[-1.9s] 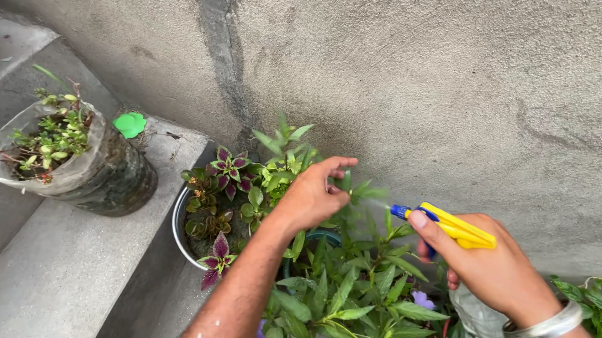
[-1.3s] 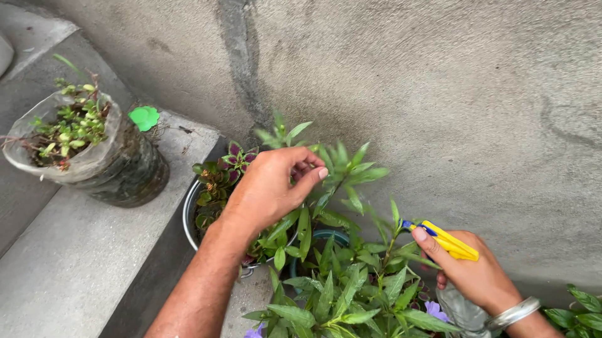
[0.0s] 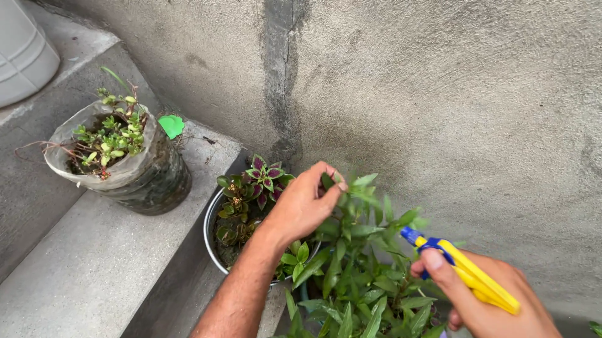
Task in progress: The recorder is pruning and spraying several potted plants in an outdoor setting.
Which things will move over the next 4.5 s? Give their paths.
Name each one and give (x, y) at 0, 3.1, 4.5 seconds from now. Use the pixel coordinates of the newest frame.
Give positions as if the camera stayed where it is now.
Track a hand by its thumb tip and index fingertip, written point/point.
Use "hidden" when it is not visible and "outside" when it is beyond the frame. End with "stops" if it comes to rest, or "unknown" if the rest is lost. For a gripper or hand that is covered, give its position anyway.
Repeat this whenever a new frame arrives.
clear spray bottle with yellow and blue sprayer: (470, 286) (57, 282) (57, 282)
left hand: (342, 188)/(339, 184) (312, 190)/(314, 171) (324, 201)/(316, 198)

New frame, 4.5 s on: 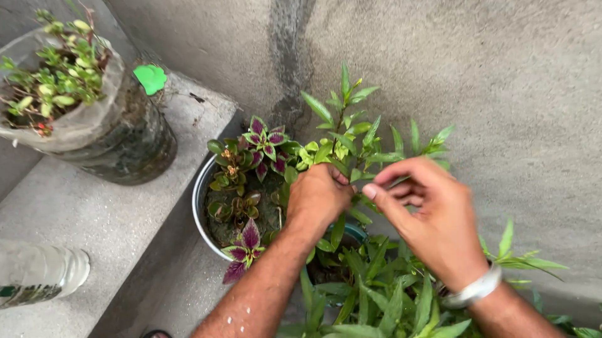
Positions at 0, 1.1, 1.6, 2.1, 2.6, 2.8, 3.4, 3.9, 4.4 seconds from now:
narrow green leaf: hidden hidden hidden hidden (275, 252) (268, 274) (269, 287) (269, 297) (269, 297)
left hand: (353, 192)/(342, 187) (345, 187)/(334, 182) (347, 193)/(335, 188) (343, 202)/(338, 194) (288, 251)/(297, 252) (278, 272)/(291, 265) (274, 294)/(294, 284) (330, 205)/(325, 201) (349, 187)/(345, 187)
right hand: (370, 193)/(376, 173) (346, 187)/(346, 183) (348, 185)/(350, 184) (353, 179)/(355, 180) (353, 182)/(353, 183) (352, 182)/(351, 183) (350, 185)/(351, 185) (351, 184)/(353, 187) (362, 194)/(369, 190)

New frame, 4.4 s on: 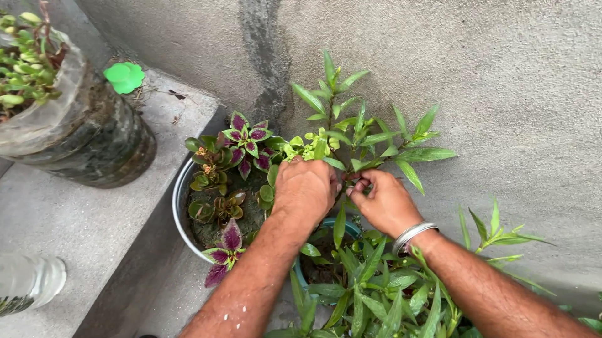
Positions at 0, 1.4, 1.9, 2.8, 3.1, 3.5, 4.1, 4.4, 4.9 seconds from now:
narrow light green leaf: (340, 227) (340, 227) (340, 227) hidden hidden outside hidden hidden hidden
left hand: (333, 184)/(329, 185) (262, 309)/(271, 309) (331, 212)/(327, 211) (337, 216)/(336, 210) (346, 208)/(338, 212) (219, 320)/(225, 328) (336, 219)/(334, 193) (330, 218)/(329, 182) (329, 244)/(310, 213)
right hand: (347, 191)/(355, 186) (344, 189)/(348, 184) (342, 192)/(349, 186) (348, 189)/(349, 184) (347, 194)/(346, 187) (341, 206)/(344, 193) (355, 220)/(359, 190) (379, 227)/(381, 179) (381, 223)/(387, 192)

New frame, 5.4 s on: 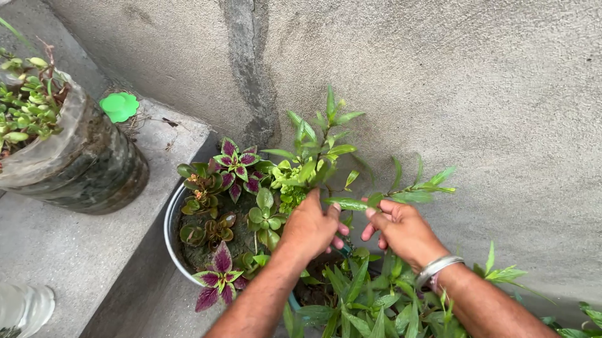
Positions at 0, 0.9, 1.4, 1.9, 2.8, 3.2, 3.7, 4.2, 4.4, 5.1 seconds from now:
narrow green leaf: hidden hidden hidden hidden hidden hidden (282, 199) (282, 199) (282, 199) (301, 208)
left hand: (338, 208)/(329, 197) (313, 217)/(293, 221) (310, 177)/(298, 129) (319, 170)/(313, 153) (297, 158)/(292, 151) (294, 161)/(292, 153) (293, 168)/(290, 160) (291, 169)/(288, 166) (293, 171)/(290, 165) (313, 165)/(309, 155)
right hand: (364, 218)/(363, 207) (378, 226)/(385, 216) (322, 190)/(335, 165) (326, 178)/(332, 175) (313, 172)/(315, 173) (302, 208)/(306, 207) (263, 305)/(258, 293) (298, 190)/(301, 200) (300, 186)/(302, 194) (315, 185)/(315, 188)

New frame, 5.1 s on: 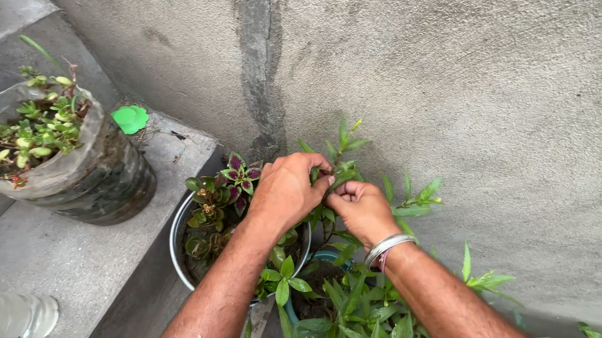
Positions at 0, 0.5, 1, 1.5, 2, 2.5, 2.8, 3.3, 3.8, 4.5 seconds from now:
narrow green leaf: (320, 222) (334, 228) hidden hidden hidden hidden hidden hidden hidden hidden
left hand: (331, 180)/(327, 171) (325, 178)/(320, 168) (322, 182)/(319, 172) (321, 183)/(315, 172) (321, 183)/(314, 174) (325, 186)/(323, 171) (325, 190)/(322, 169) (332, 209)/(334, 168) (330, 232)/(335, 196) (312, 206)/(309, 169)
right hand: (329, 198)/(328, 200) (342, 213)/(337, 212) (313, 240)/(318, 236) (327, 190)/(328, 188) (337, 185)/(337, 191) outside/(284, 330) (299, 310)/(293, 288) (342, 205)/(342, 177) (342, 191)/(340, 181) (358, 180)/(355, 174)

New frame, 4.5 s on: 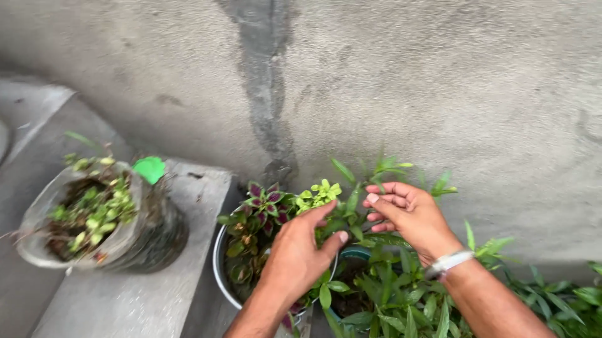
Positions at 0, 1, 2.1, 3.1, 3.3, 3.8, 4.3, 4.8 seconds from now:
left hand: (346, 236)/(335, 202) (354, 209)/(341, 196) (343, 246)/(336, 223) (336, 239)/(329, 235) (334, 238)/(326, 234) (334, 243)/(329, 239) (337, 242)/(330, 236) (335, 250)/(337, 238)
right hand: (377, 200)/(372, 193) (339, 287)/(347, 279) (344, 251)/(343, 250) (354, 253)/(353, 253) (333, 300)/(329, 299) outside (340, 252)/(351, 254) (357, 257)/(375, 247)

